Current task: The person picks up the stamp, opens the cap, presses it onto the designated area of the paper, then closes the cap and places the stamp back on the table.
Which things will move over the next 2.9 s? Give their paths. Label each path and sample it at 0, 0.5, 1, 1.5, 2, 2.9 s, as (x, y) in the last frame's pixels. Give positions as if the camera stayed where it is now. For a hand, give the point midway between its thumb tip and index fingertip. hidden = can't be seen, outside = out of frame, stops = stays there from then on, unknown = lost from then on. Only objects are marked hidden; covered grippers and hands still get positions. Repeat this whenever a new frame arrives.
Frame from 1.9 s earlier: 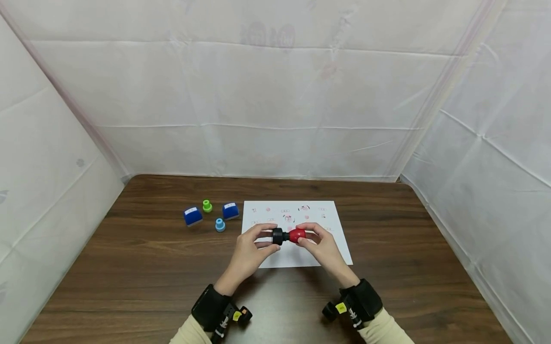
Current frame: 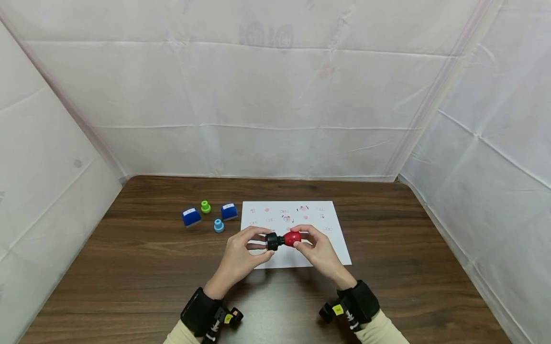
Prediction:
red and black stamp: (285, 240) (315, 231) (342, 223) (338, 223) (333, 228) (331, 234)
black stamp cap: (269, 242) (243, 235) (219, 228) stops

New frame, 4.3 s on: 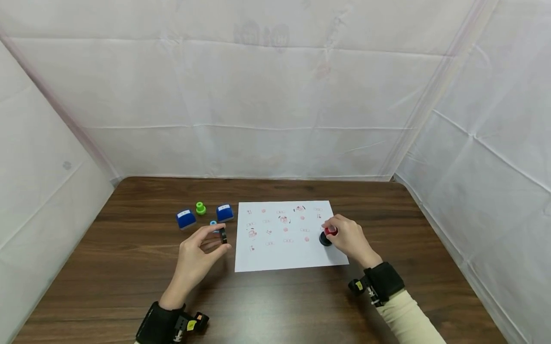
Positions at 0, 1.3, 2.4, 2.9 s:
red and black stamp: hidden (329, 234) (329, 234) (336, 220)

